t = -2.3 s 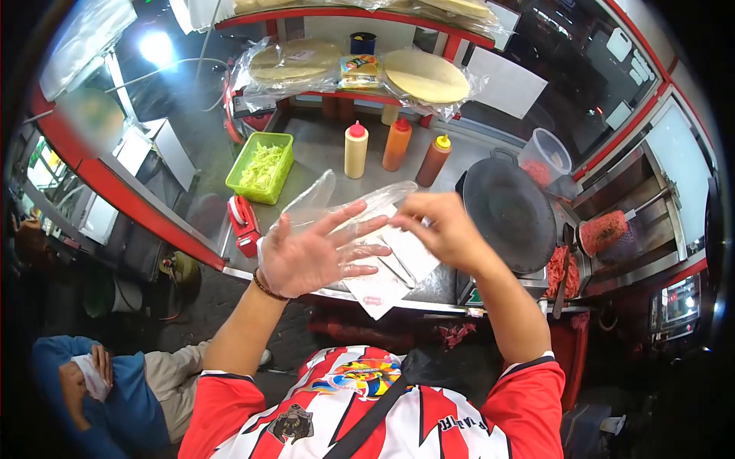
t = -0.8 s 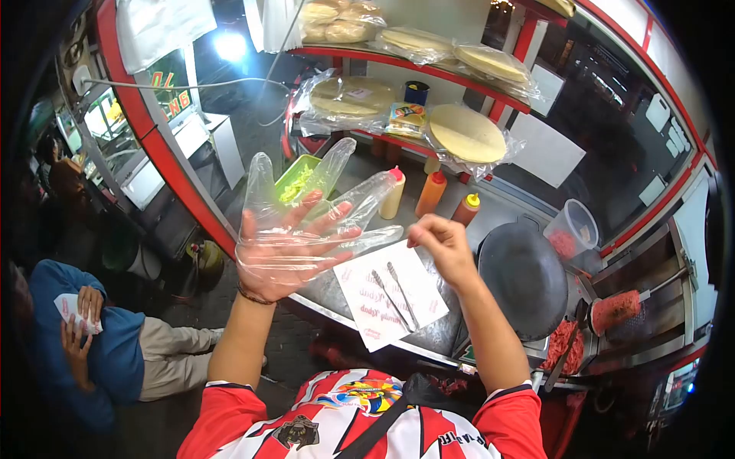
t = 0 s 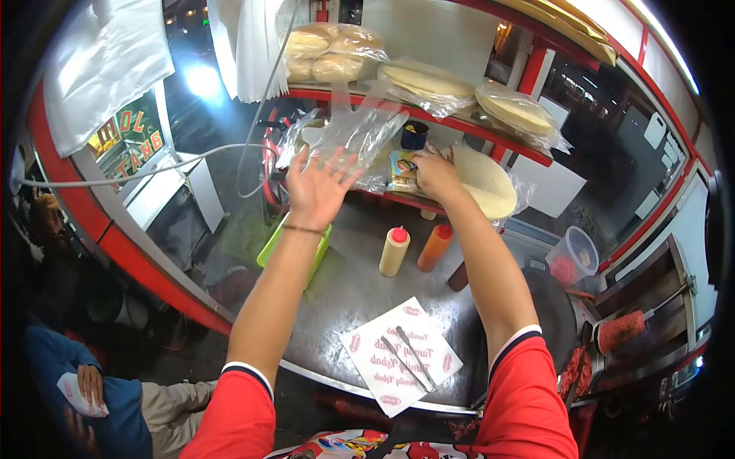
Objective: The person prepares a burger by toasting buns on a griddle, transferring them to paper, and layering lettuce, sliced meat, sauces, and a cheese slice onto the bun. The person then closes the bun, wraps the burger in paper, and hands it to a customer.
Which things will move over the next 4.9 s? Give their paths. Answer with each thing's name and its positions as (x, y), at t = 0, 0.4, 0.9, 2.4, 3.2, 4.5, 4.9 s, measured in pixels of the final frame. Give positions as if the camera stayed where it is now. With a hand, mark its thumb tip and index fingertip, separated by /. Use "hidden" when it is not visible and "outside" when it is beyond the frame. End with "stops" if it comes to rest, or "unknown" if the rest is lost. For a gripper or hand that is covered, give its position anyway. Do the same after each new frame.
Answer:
clear plastic glove: (345, 135) (331, 135) (336, 151) hidden hidden hidden hidden
packet of cheese slices: (403, 170) (358, 133) (349, 148) stops
metal tongs: (409, 358) (409, 358) (406, 358) (482, 178) stops
left hand: (303, 151)/(322, 150) (321, 135)/(342, 137) (368, 328)/(359, 302) outside outside outside outside
right hand: (422, 166)/(419, 152) (378, 142)/(380, 135) (413, 384)/(427, 363) (605, 453)/(611, 447) outside unknown

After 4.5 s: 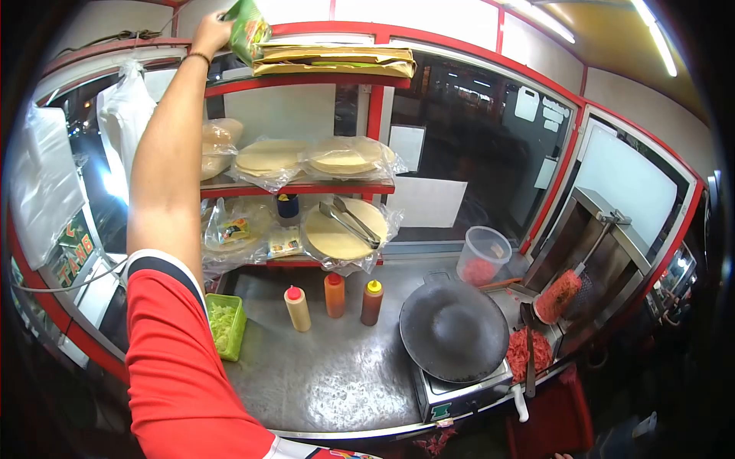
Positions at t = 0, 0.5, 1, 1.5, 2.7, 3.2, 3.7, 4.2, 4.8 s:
green packet: (247, 30) (321, 30) hidden hidden hidden hidden hidden hidden hidden
dark smartphone: hidden (300, 36) (335, 246) (387, 447) hidden hidden hidden hidden hidden
cash drawer: hidden hidden hidden (424, 434) (437, 443) (431, 433) hidden hidden hidden
red patterned rag: (436, 441) (436, 441) (436, 441) (428, 442) outside (430, 443) stops
left hand: (236, 19)/(233, 12) (309, 35)/(321, 24) (304, 74)/(304, 47) (380, 454)/(370, 441) (420, 444)/(427, 436) outside outside outside outside

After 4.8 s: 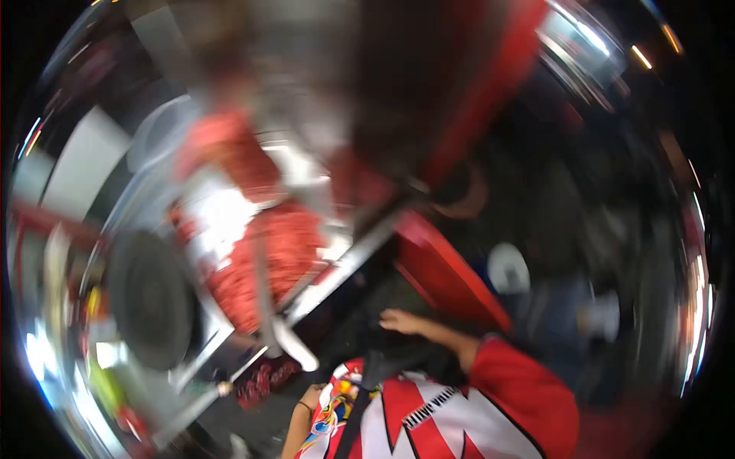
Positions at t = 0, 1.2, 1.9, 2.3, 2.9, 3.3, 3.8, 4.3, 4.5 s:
lidded plastic cup with straw: (599, 316) (558, 290) outside outside outside outside outside outside outside
left hand: (329, 390)/(331, 389) (304, 372)/(306, 371) (322, 428)/(324, 426) (307, 415)/(306, 414) (328, 431)/(329, 431) (309, 416)/(306, 415) (336, 437)/(335, 436) (337, 447)/(337, 446) (365, 444)/(364, 442)
right hand: (379, 326)/(379, 318) (558, 316)/(572, 287) outside outside outside outside outside unknown

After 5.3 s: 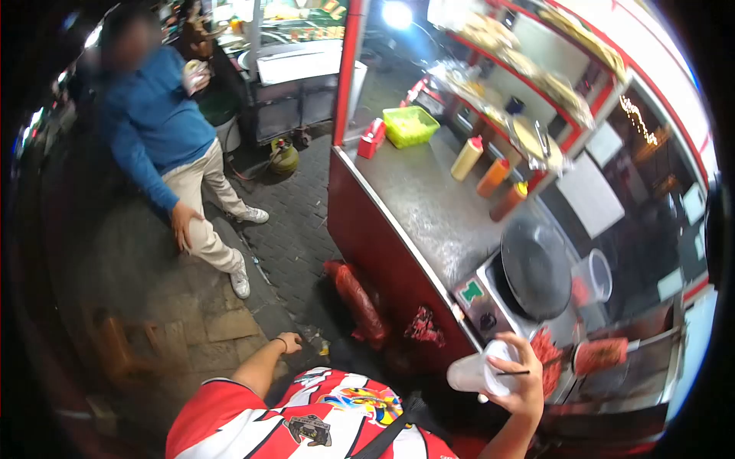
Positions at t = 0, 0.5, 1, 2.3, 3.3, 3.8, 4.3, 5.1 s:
lidded plastic cup with straw: (485, 371) (453, 352) (462, 327) (316, 385) (358, 304) (485, 300) outside hidden
left hand: (302, 351)/(301, 342) (293, 359)/(291, 351) (310, 343)/(309, 336) (290, 343)/(290, 336) (282, 336)/(281, 330) (311, 336)/(309, 328) (359, 337)/(358, 335) (435, 401)/(427, 391)
right hand: (480, 395)/(488, 359) (449, 371)/(461, 338) (454, 349)/(466, 314) (323, 412)/(280, 418) (364, 348)/(329, 326) (465, 320)/(482, 312) outside unknown

